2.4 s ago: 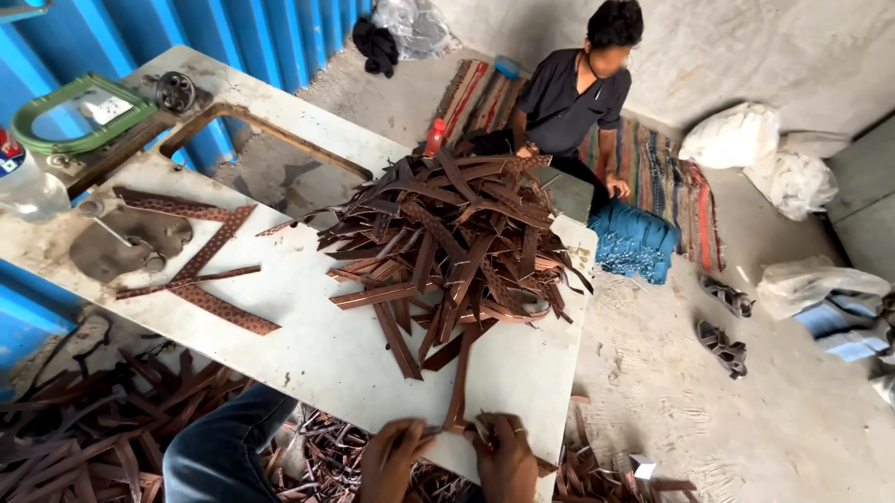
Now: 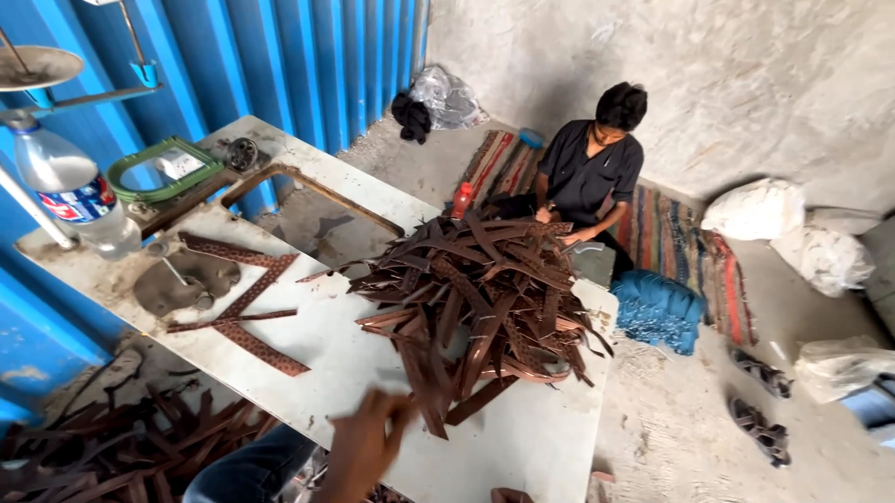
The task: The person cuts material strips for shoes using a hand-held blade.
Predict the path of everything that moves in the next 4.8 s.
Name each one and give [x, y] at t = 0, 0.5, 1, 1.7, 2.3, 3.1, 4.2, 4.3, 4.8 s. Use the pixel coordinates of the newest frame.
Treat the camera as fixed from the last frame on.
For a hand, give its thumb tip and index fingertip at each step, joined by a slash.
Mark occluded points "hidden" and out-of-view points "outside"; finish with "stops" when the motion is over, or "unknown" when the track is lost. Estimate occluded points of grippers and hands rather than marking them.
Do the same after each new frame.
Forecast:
red-handled cutting blade: hidden hidden hidden [540, 492] outside outside hidden hidden outside
brown V-shaped sandal strap: [427, 386] [466, 429] [504, 471] stops
left hand: [408, 408]/[403, 398] [483, 502]/[477, 464] [493, 477]/[500, 457] [498, 480]/[497, 475] [498, 473]/[493, 478] stops

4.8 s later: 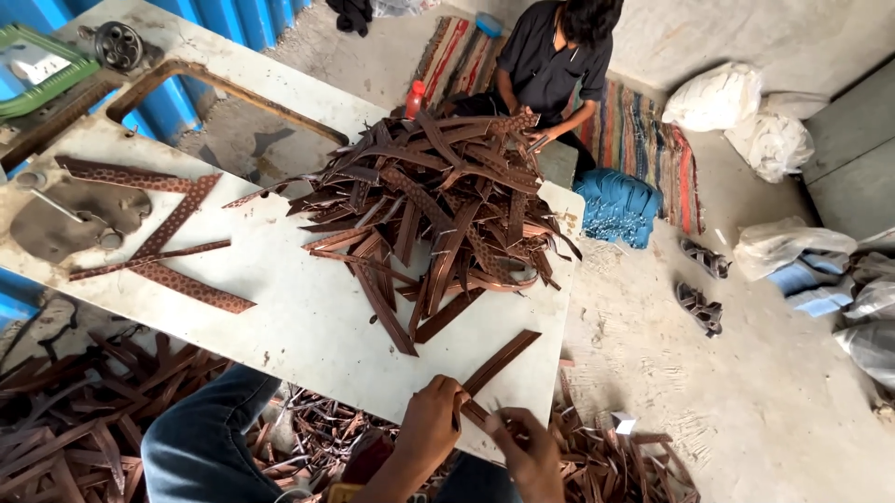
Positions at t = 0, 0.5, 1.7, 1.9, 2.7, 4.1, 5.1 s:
red-handled cutting blade: [509, 426] [506, 432] [487, 412] [487, 412] [486, 409] [483, 411] [473, 414]
left hand: [462, 397]/[455, 401] [461, 398]/[455, 401] [461, 401]/[456, 400] [462, 403]/[459, 403] [460, 401]/[454, 403] [450, 394]/[450, 401] [440, 414]/[442, 396]
right hand: [493, 417]/[501, 413] [486, 423]/[487, 435] [480, 419]/[501, 429] [477, 416]/[500, 429] [477, 413]/[503, 427] [476, 417]/[498, 430] [462, 420]/[488, 433]

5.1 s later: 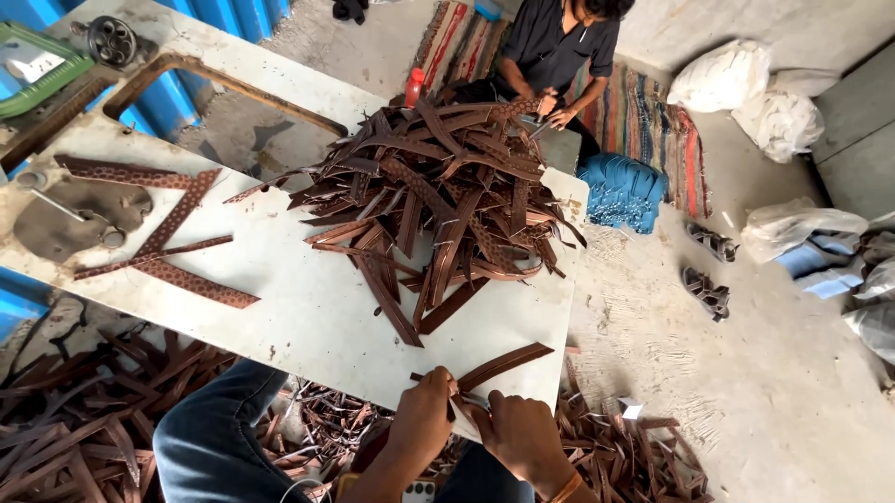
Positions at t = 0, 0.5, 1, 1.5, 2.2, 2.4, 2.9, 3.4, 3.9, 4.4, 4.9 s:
red-handled cutting blade: [480, 402] [475, 403] [472, 393] [473, 397] [473, 402] [470, 398] [470, 396] [479, 402] [508, 395] [480, 405] [474, 401]
left hand: [447, 402]/[448, 384] [442, 382]/[439, 388] [446, 401]/[445, 386] [437, 382]/[439, 388] [441, 383]/[440, 390] [435, 381]/[441, 389] [445, 394]/[438, 387] [464, 391]/[448, 382] [462, 396]/[454, 377] [454, 385]/[448, 391] [449, 386]/[440, 397]
right hand: [468, 408]/[495, 421] [467, 409]/[493, 429] [468, 401]/[493, 418] [464, 404]/[492, 418] [461, 409]/[493, 425] [461, 402]/[488, 422] [459, 404]/[487, 421] [465, 405]/[492, 423] [486, 392]/[502, 399] [471, 409]/[493, 427] [469, 409]/[492, 418]

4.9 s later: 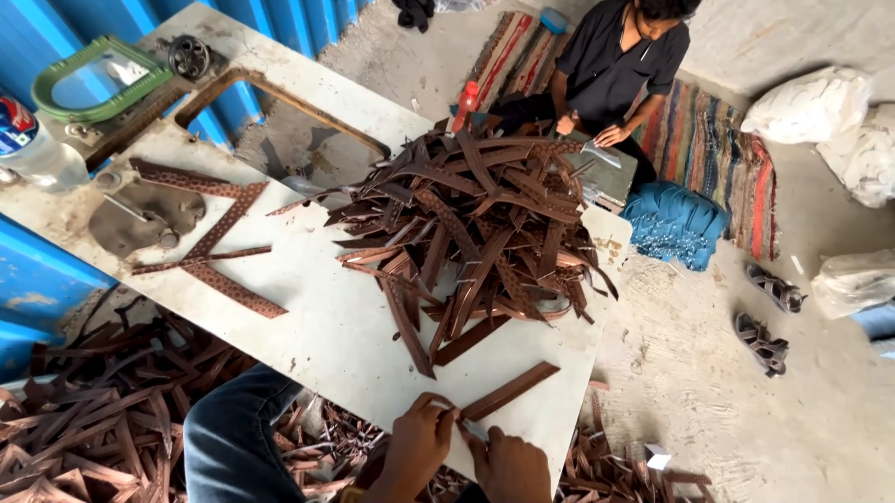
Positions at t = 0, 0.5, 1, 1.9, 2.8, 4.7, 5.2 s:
brown V-shaped sandal strap: [397, 309] [397, 309] [397, 309] [397, 309] [397, 309] [416, 359] [471, 428]
left hand: [454, 414]/[445, 423] [453, 418]/[445, 423] [446, 411]/[440, 418] [443, 404]/[439, 413] [444, 407]/[438, 417] [185, 446]/[242, 430] [481, 422]/[494, 413]
right hand: [472, 440]/[495, 452] [463, 429]/[488, 459] [460, 429]/[483, 458] [460, 428]/[485, 452] [456, 426]/[482, 453] [399, 390]/[405, 383] unknown

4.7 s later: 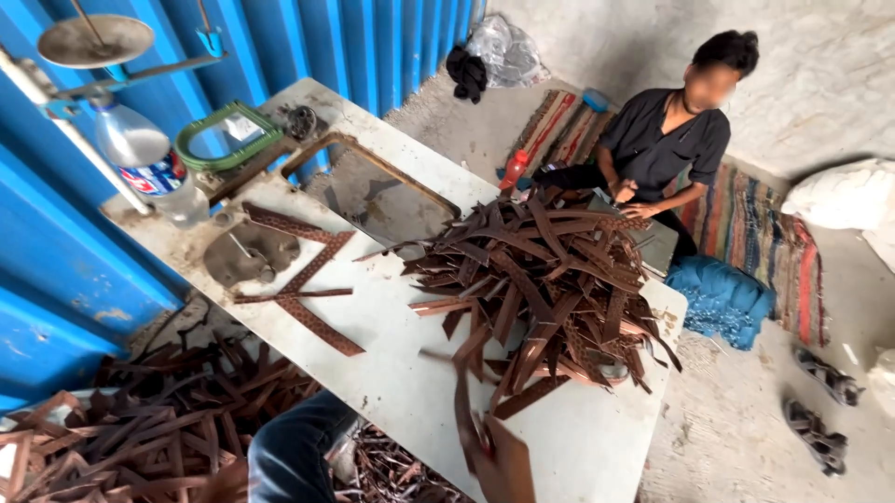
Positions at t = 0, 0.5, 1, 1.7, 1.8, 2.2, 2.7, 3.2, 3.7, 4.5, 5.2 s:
red-handled cutting blade: hidden hidden hidden [613, 496] [613, 497] [622, 496] [578, 501] [578, 496] [571, 492] [567, 485] [566, 486]
brown V-shaped sandal strap: [466, 405] [545, 477] [553, 472] [562, 466] [561, 467] [566, 463] [569, 466] [568, 464] [558, 462] stops
left hand: [245, 470]/[295, 460] [550, 473]/[559, 466] [534, 464]/[519, 439] [550, 486]/[552, 469] [554, 485]/[548, 470] [553, 476]/[545, 471] [561, 465]/[551, 471] [552, 477]/[556, 472] [548, 463]/[546, 460] [547, 460]/[545, 465] [550, 460]/[540, 466]

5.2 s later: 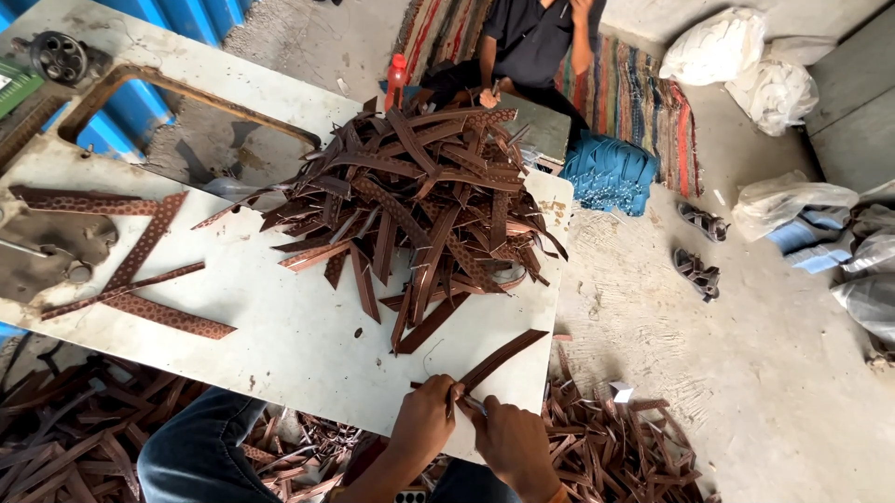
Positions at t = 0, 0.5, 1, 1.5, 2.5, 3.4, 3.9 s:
red-handled cutting blade: [475, 405] [474, 407] [470, 402] [469, 403] [460, 398] stops
brown V-shaped sandal strap: [460, 388] [456, 393] [453, 390] [451, 389] [446, 388] stops
left hand: [458, 386]/[451, 394] [447, 381]/[450, 388] [445, 384]/[446, 384] [439, 386]/[438, 388] [431, 389]/[431, 387] stops
right hand: [474, 414]/[491, 421] [468, 412]/[487, 423] [461, 408]/[479, 418] [461, 410]/[483, 421] [455, 406]/[477, 414] [448, 411]/[470, 418] [448, 409]/[469, 415]

